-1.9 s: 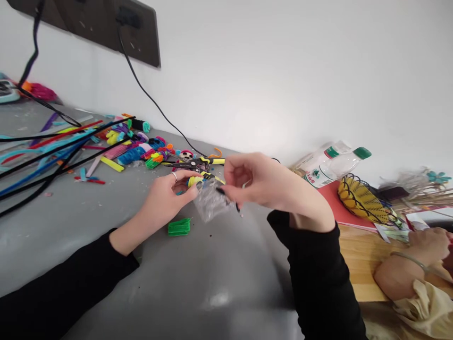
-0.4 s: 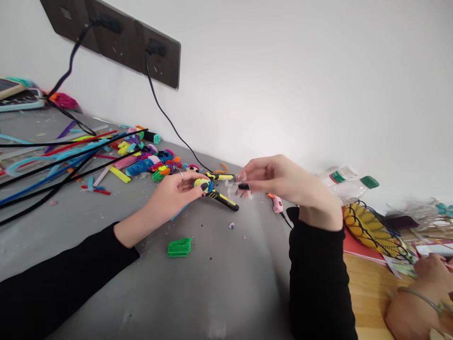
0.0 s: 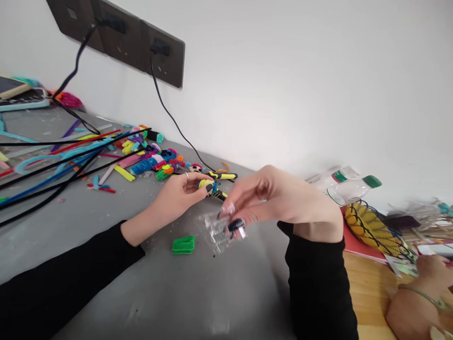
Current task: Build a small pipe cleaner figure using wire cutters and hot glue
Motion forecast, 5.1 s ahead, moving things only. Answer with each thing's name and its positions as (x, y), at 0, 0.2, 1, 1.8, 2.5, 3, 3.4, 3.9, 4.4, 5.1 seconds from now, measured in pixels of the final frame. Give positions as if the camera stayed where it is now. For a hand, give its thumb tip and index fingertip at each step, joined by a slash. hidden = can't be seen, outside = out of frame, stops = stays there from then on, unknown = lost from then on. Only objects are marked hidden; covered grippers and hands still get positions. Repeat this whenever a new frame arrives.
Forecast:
small clear plastic bag: (222, 230) (226, 211) (227, 240) (222, 210) (227, 194) (232, 182) (224, 203) (221, 229) (224, 198) hidden
right hand: (233, 186)/(232, 189) (233, 186)/(233, 187) (231, 191)/(235, 192) (230, 191)/(230, 189) (233, 184)/(233, 182) (231, 180)/(229, 179) (228, 191)/(229, 187) (226, 192)/(225, 190) (231, 188)/(229, 189) (257, 181)/(252, 177)

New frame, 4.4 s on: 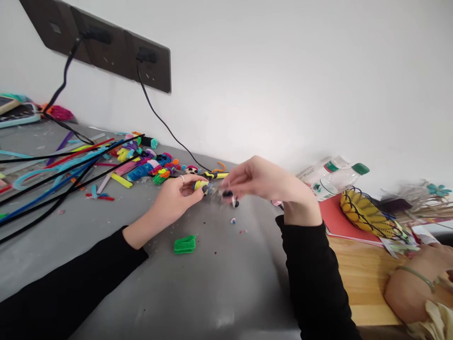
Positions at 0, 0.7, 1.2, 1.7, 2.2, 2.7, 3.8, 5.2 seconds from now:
small clear plastic bag: (221, 195) hidden hidden (239, 183) stops
yellow and blue pipe cleaner piece: (202, 186) (204, 184) (207, 182) (212, 190) (223, 191) (232, 185) (214, 194) (206, 210)
green folded pipe cleaner piece: (185, 244) (185, 244) (185, 244) (185, 244) (185, 244) (194, 222) (199, 197) (196, 188)
pink hot glue gun: (277, 202) (277, 202) (277, 202) (277, 202) (277, 202) (277, 202) (277, 202) (272, 182)
left hand: (211, 187)/(208, 183) (212, 188)/(208, 182) (214, 184)/(209, 175) (215, 193)/(208, 183) (207, 196)/(202, 195) (198, 227)/(198, 223) (206, 199)/(204, 196) (203, 193)/(199, 185)
right hand: (227, 186)/(225, 186) (253, 177)/(248, 174) (221, 188)/(211, 175) (224, 194)/(224, 182) (224, 197)/(221, 188) (230, 189)/(232, 180) (215, 200)/(219, 191) (270, 188)/(277, 189)

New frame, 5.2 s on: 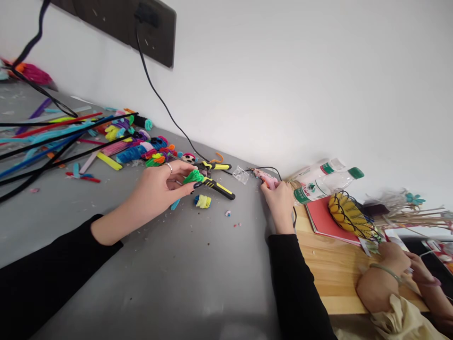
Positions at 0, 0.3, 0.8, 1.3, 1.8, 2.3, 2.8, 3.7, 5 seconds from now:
green folded pipe cleaner piece: (194, 178) (194, 179) (198, 181) (201, 183) (202, 185) (201, 186) (198, 174) (202, 181) (203, 184)
pink hot glue gun: (268, 178) (279, 171) (255, 168) (250, 170) (253, 169) (254, 167) (255, 167) (251, 169) (248, 170)
left hand: (201, 183)/(196, 174) (203, 184)/(198, 175) (202, 187)/(202, 178) (206, 188)/(206, 180) (208, 192)/(207, 180) (201, 188)/(205, 183) (199, 178)/(191, 171) (200, 182)/(200, 177) (204, 188)/(198, 179)
right hand: (266, 184)/(272, 186) (272, 178)/(283, 177) (253, 178)/(261, 170) (252, 179)/(258, 170) (253, 179)/(259, 170) (250, 176)/(255, 171) stops

